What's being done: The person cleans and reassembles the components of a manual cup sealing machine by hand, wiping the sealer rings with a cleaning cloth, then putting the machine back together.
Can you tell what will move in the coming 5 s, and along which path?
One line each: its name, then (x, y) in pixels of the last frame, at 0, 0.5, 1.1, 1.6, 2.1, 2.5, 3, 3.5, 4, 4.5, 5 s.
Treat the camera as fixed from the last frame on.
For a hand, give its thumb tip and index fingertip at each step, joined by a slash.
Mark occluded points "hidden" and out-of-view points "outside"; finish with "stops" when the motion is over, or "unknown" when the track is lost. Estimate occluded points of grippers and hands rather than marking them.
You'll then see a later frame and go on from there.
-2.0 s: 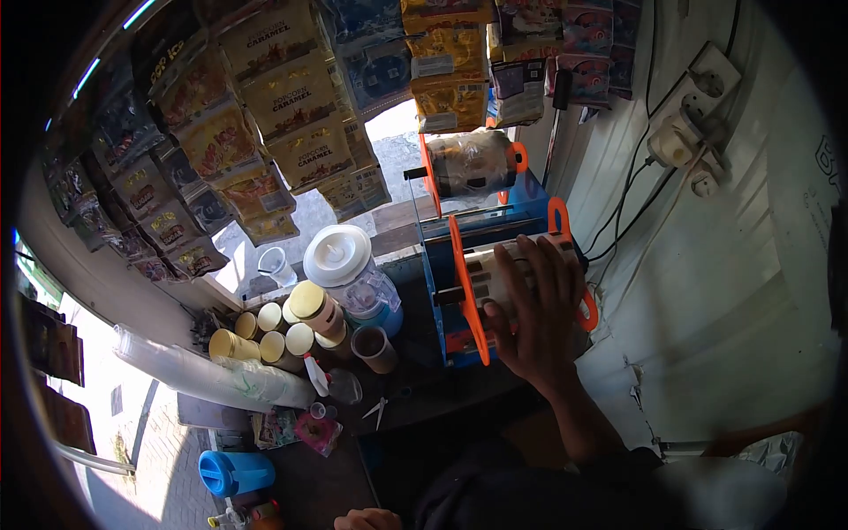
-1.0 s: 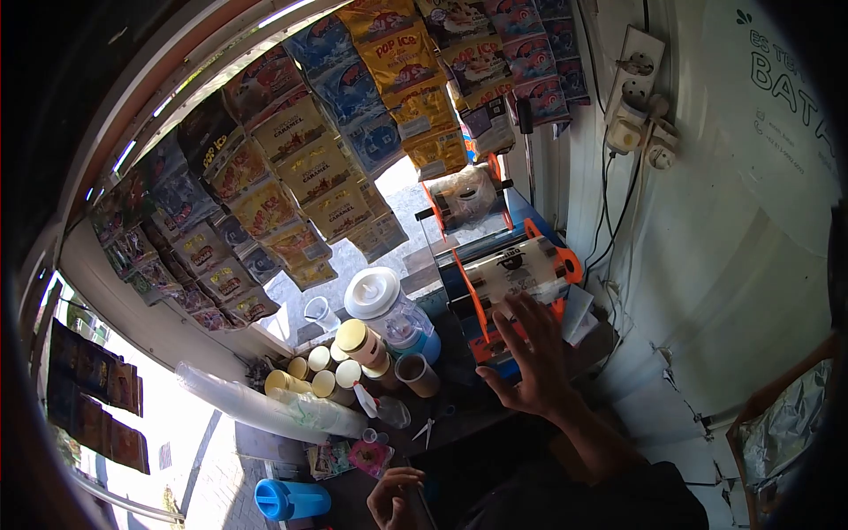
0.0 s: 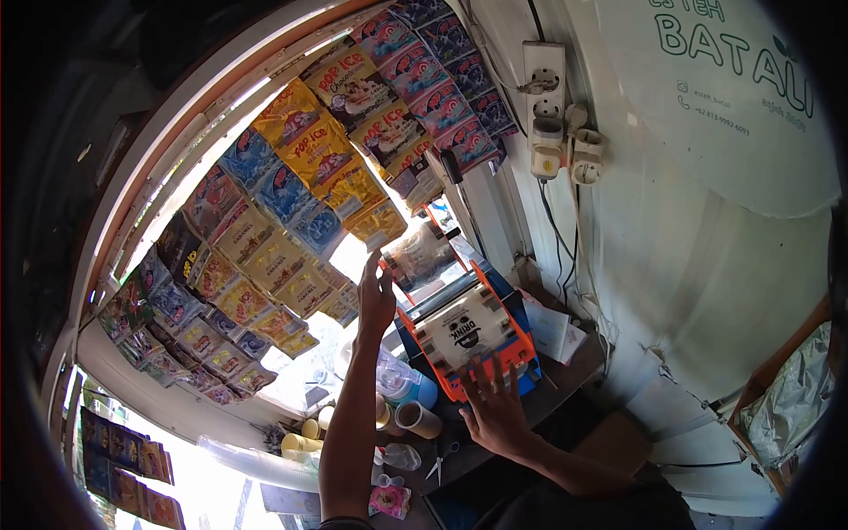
left hand: (386, 268)/(378, 249) (374, 287)/(377, 282) (404, 294)/(392, 275) (402, 275)/(381, 264) (387, 250)/(383, 251) (384, 249)/(378, 248) (391, 252)/(379, 248) (374, 266)/(374, 285) (373, 265)/(381, 283) (380, 254)/(377, 262) (378, 261)/(386, 262)
right hand: (465, 411)/(462, 369) (482, 434)/(482, 415) (499, 406)/(502, 376) (514, 336)/(521, 301) (466, 205)/(457, 223) (442, 246)/(432, 218) (433, 231)/(438, 224) (452, 210)/(465, 232) (447, 232)/(462, 238) (442, 223)/(455, 229) (448, 197)/(452, 223)

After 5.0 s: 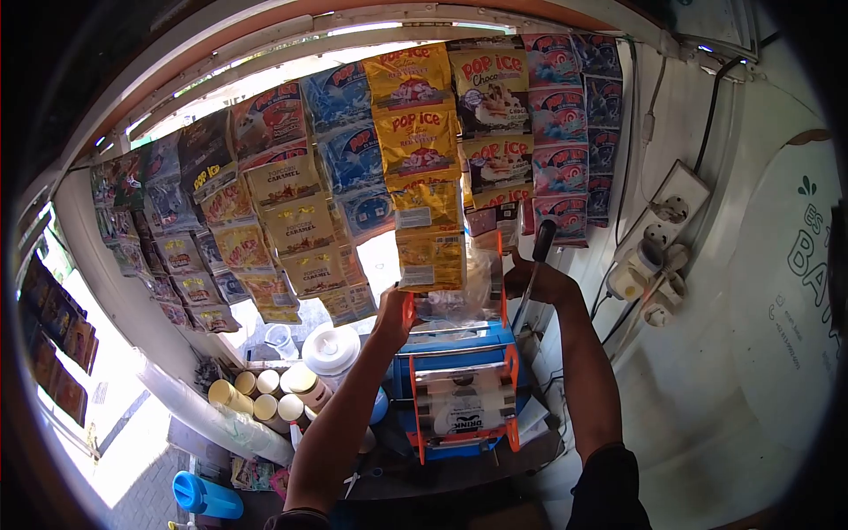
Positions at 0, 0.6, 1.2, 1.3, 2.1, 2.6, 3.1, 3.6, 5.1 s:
orange-ended spool of crumpled clear film: (461, 291) (448, 296) (477, 339) (477, 368) (494, 500) (473, 516) outside outside (467, 484)
left hand: (408, 279)/(414, 283) (392, 266)/(415, 268) (385, 328)/(409, 363) (383, 359)/(404, 391) (425, 517)/(424, 524) (423, 519)/(429, 527) outside outside (459, 500)/(430, 466)
right hand: (511, 254)/(500, 281) (508, 310)/(514, 261) (553, 345)/(537, 331) (551, 375)/(534, 354) outside/(529, 492) (533, 515)/(507, 513) outside outside (491, 462)/(484, 473)

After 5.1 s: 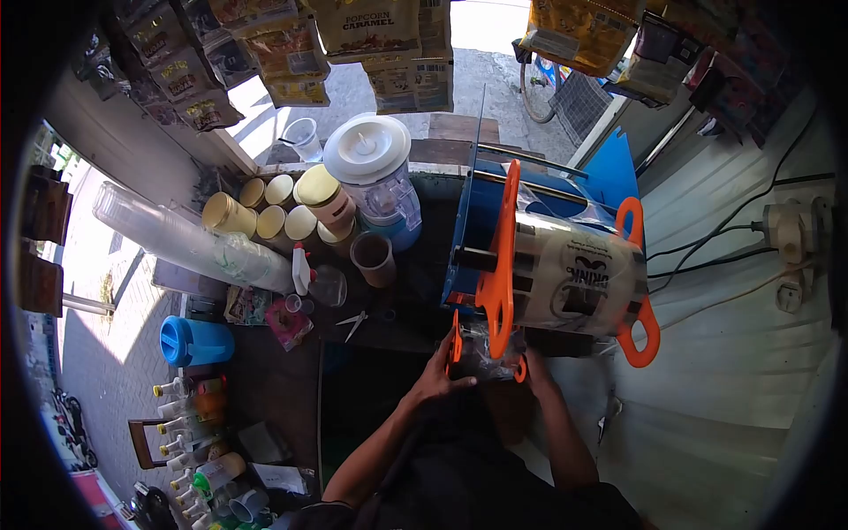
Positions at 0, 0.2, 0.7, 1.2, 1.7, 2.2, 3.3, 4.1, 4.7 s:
orange-ended spool of crumpled clear film: (485, 355) (473, 337) (471, 334) (482, 323) stops
left hand: (479, 385)/(455, 328) (473, 360)/(451, 311) (451, 352)/(442, 324) (359, 464)/(351, 464) (377, 450)/(344, 442) (373, 435)/(347, 438) (407, 430)/(389, 432) (451, 526)/(453, 519) unknown
right hand: (522, 341)/(508, 350) (517, 331)/(507, 333) (512, 377)/(515, 369) (445, 443)/(449, 441) (445, 395)/(455, 385) (405, 368)/(411, 360) (441, 403)/(443, 399) (531, 349)/(532, 345) unknown

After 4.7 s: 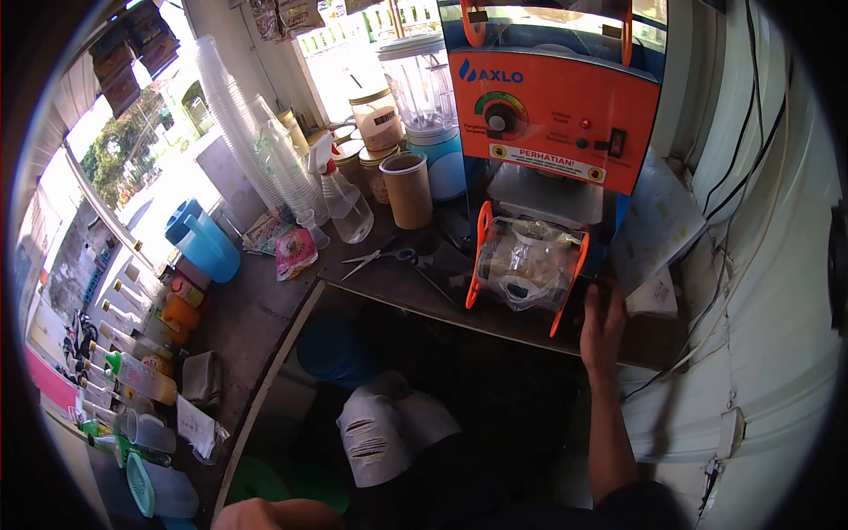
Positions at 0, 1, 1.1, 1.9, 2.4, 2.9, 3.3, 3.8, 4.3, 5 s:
orange-ended spool of crumpled clear film: (527, 266) (489, 296) (470, 314) (491, 383) (473, 380) (461, 380) (467, 359) (512, 325) (528, 303) (562, 314)

